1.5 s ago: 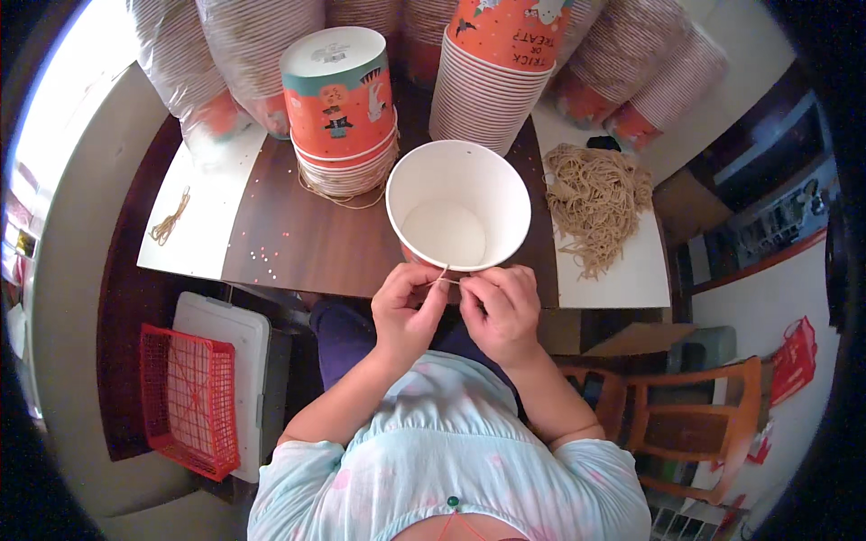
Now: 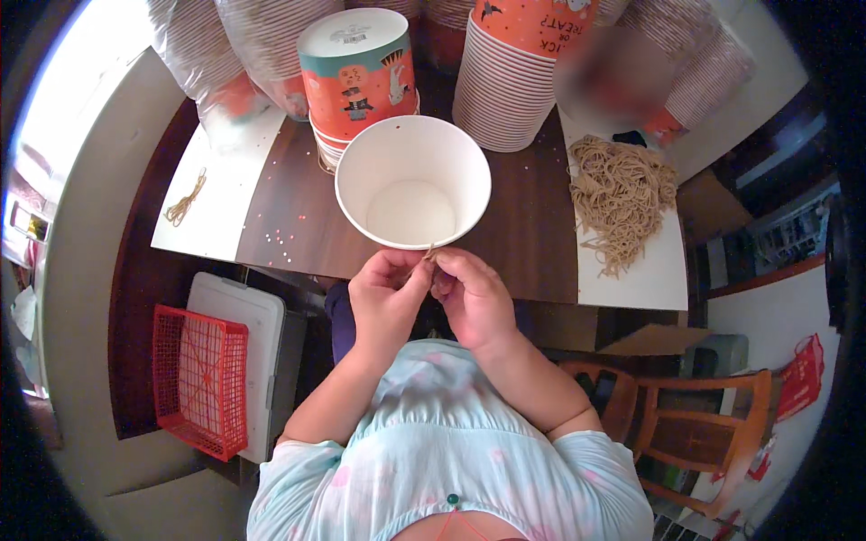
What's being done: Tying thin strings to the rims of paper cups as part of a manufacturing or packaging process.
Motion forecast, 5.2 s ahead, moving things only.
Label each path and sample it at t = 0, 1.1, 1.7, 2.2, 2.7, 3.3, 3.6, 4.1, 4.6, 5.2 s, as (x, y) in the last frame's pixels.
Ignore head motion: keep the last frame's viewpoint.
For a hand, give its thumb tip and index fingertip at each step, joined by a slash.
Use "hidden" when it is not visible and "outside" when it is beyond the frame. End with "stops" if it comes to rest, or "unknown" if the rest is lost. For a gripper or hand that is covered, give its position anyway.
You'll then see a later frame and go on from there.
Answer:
orange Halloween paper cup: (413, 183) (398, 189) (416, 183) (399, 188) (394, 185) (407, 186) (408, 199) (500, 218) (537, 210) (537, 210)
thin tan string: (430, 254) (432, 259) (430, 256) (425, 262) (428, 264) (427, 277) (444, 298) (432, 286) (452, 202) (476, 267)
left hand: (424, 261)/(420, 258) (420, 278)/(416, 272) (433, 272)/(428, 263) (425, 280)/(423, 273) (420, 283)/(417, 277) (415, 296)/(421, 295) (442, 332)/(442, 335) (304, 292)/(302, 301) (433, 163)/(456, 199) (468, 257)/(467, 277)
right hand: (447, 257)/(431, 254) (447, 251)/(433, 254) (445, 256)/(431, 255) (440, 252)/(428, 256) (442, 246)/(455, 244) (439, 279)/(436, 250) (436, 272)/(432, 261) (565, 275)/(563, 273) (464, 208)/(460, 194) (503, 246)/(493, 167)

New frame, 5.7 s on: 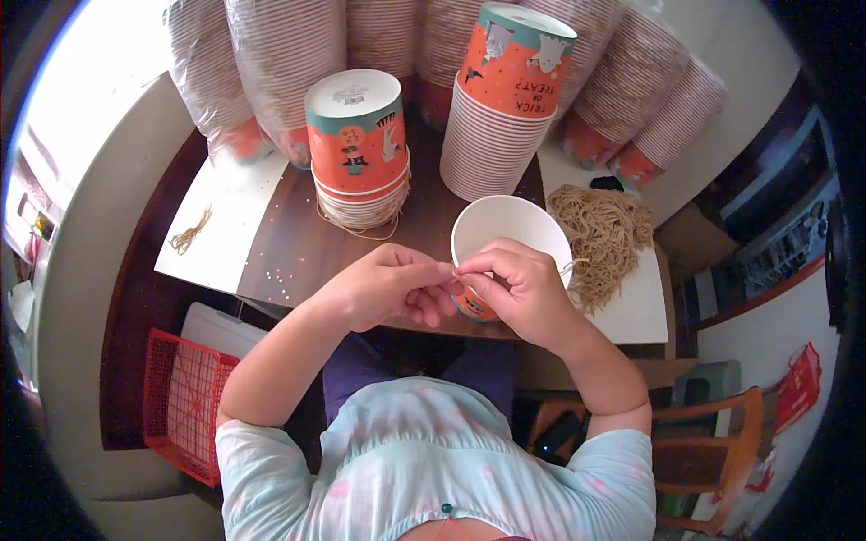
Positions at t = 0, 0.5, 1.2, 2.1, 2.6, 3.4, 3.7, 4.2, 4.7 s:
orange Halloween paper cup: (509, 254) (509, 254) (506, 259) (510, 262) (501, 264) (499, 281) (484, 290) (431, 261) (408, 256)
thin tan string: (457, 276) (561, 272) (513, 287) (564, 248) (531, 231) (435, 310) (491, 300) (403, 263) (391, 257)
left hand: (446, 269)/(457, 290) (460, 305)/(456, 299) (436, 235)/(443, 234) (443, 282)/(433, 279) (448, 297)/(453, 298) (429, 326)/(429, 322) (414, 342)/(418, 335) (425, 337)/(421, 334) (414, 334)/(409, 330)
right hand: (468, 281)/(467, 272) (477, 300)/(481, 294) (466, 238)/(464, 239) (472, 300)/(467, 260) (502, 333)/(506, 316) (458, 325)/(456, 318) (447, 361)/(450, 351) (444, 338)/(443, 325) (436, 321)/(420, 319)

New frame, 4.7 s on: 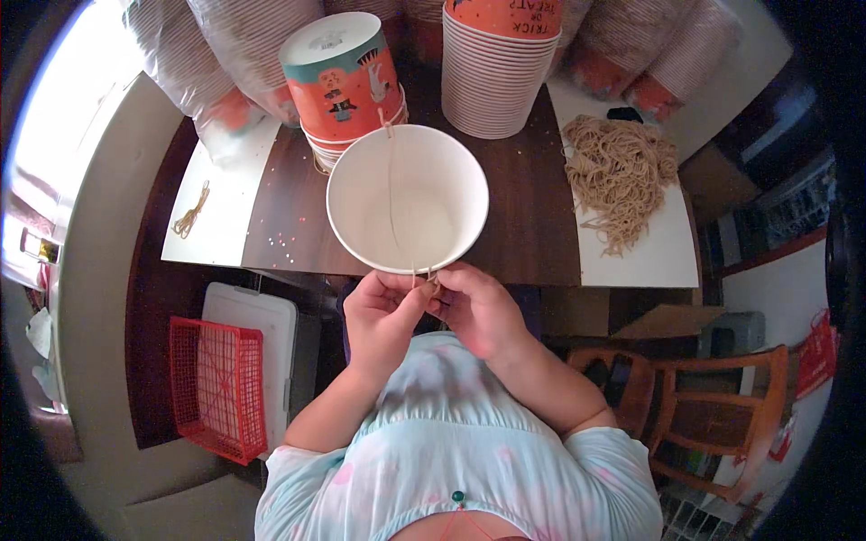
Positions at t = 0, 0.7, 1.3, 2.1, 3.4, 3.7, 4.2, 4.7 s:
orange Halloween paper cup: (407, 199) (412, 197) (401, 194) (403, 181) (351, 80) (344, 84) stops
orange Halloween paper cup: (503, 16) (503, 16) (503, 16) (503, 16) (503, 16) outside outside (509, 84)
thin tan string: (391, 203) (412, 214) (417, 262) (400, 229) hidden hidden hidden hidden
left hand: (423, 287)/(418, 282) (425, 290)/(423, 277) (411, 280)/(410, 276) (391, 282)/(384, 291) (360, 132)/(296, 90) (367, 135)/(317, 92) (689, 530)/(738, 441) (555, 502)/(656, 478)
right hand: (447, 270)/(429, 268) (442, 270)/(430, 270) (432, 261)/(433, 255) (419, 271)/(422, 248) (380, 94)/(392, 60) outside outside (597, 125)/(575, 114)

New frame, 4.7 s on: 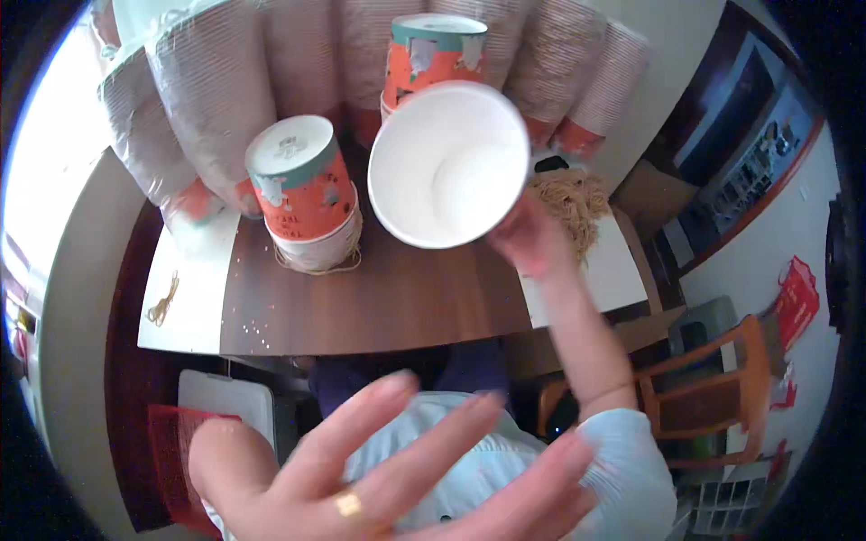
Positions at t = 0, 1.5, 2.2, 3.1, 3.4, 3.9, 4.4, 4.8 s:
orange Halloween paper cup: (451, 165) (417, 246) (417, 246) (417, 246) (417, 246) (417, 246) (421, 273) (441, 290)
thin tan string: hidden (500, 285) (466, 298) (480, 316) (485, 316) (491, 295) (508, 288) (517, 284)
left hand: (539, 479)/(607, 437) (490, 305)/(483, 301) (384, 340)/(390, 343) (419, 359)/(427, 370) (425, 377)/(426, 378) (372, 269)/(362, 248) (402, 223)/(409, 213) (397, 242)/(401, 242)
right hand: (529, 187)/(509, 180) (511, 285)/(515, 280) (546, 253)/(541, 228) (435, 363)/(432, 357) (445, 374)/(439, 369) (478, 242)/(483, 240) (443, 230)/(444, 226) (436, 239)/(438, 236)

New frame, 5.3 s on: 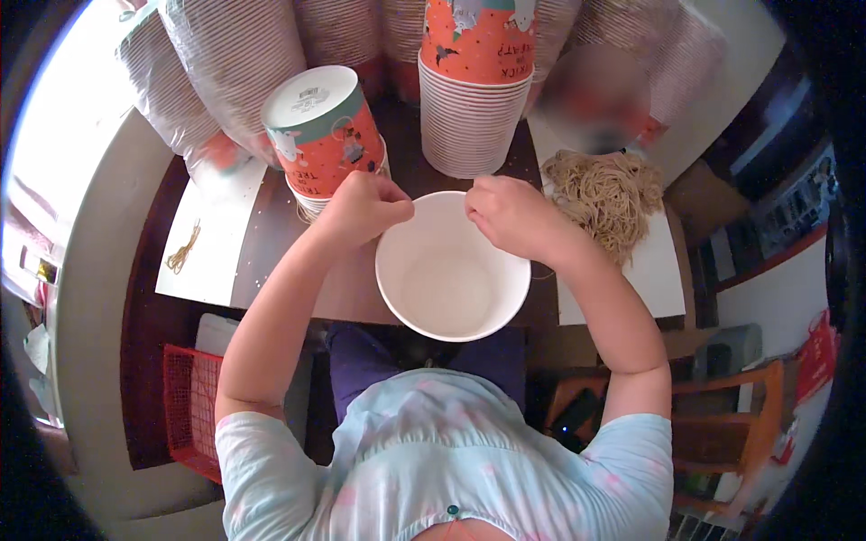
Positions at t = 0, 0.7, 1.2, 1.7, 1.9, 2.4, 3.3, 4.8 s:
orange Halloween paper cup: (452, 266) (456, 258) (474, 248) (474, 247) (478, 246) (464, 249) (416, 214) (439, 221)
thin tan string: (541, 277) (541, 278) (511, 198) (505, 198) (505, 196) (418, 259) (483, 312) (427, 305)
left hand: (406, 211)/(401, 210) (410, 235)/(396, 213) (392, 230)/(401, 231) (395, 235)/(404, 227) (397, 241)/(406, 233) (380, 273)/(387, 278) (406, 308)/(411, 309) (417, 318)/(426, 296)
right hand: (475, 213)/(478, 212) (463, 203)/(468, 200) (434, 230)/(439, 230) (422, 225)/(424, 228) (420, 235)/(423, 239) (449, 338)/(450, 267) (417, 323)/(415, 305) (436, 314)/(440, 307)

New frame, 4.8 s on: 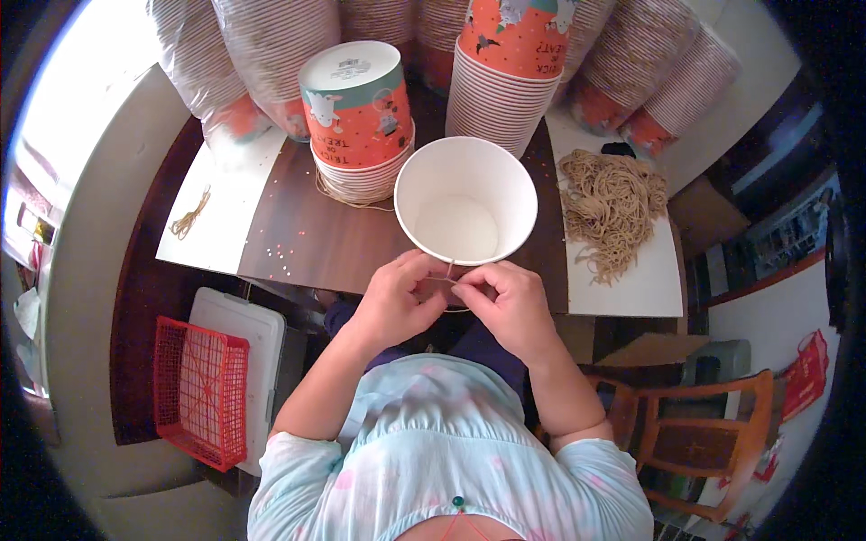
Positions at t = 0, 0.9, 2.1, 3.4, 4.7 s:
orange Halloween paper cup: (464, 202) (394, 203) (385, 204) (375, 210) (351, 228)
thin tan string: (451, 281) (430, 325) (417, 313) stops
left hand: (438, 294)/(451, 272) (408, 280)/(413, 288) (403, 279)/(406, 275) (393, 287)/(397, 289) (411, 379)/(408, 361)
right hand: (459, 290)/(463, 284) (422, 278)/(406, 273) (423, 267)/(414, 268) (426, 256)/(433, 253) (409, 292)/(411, 270)

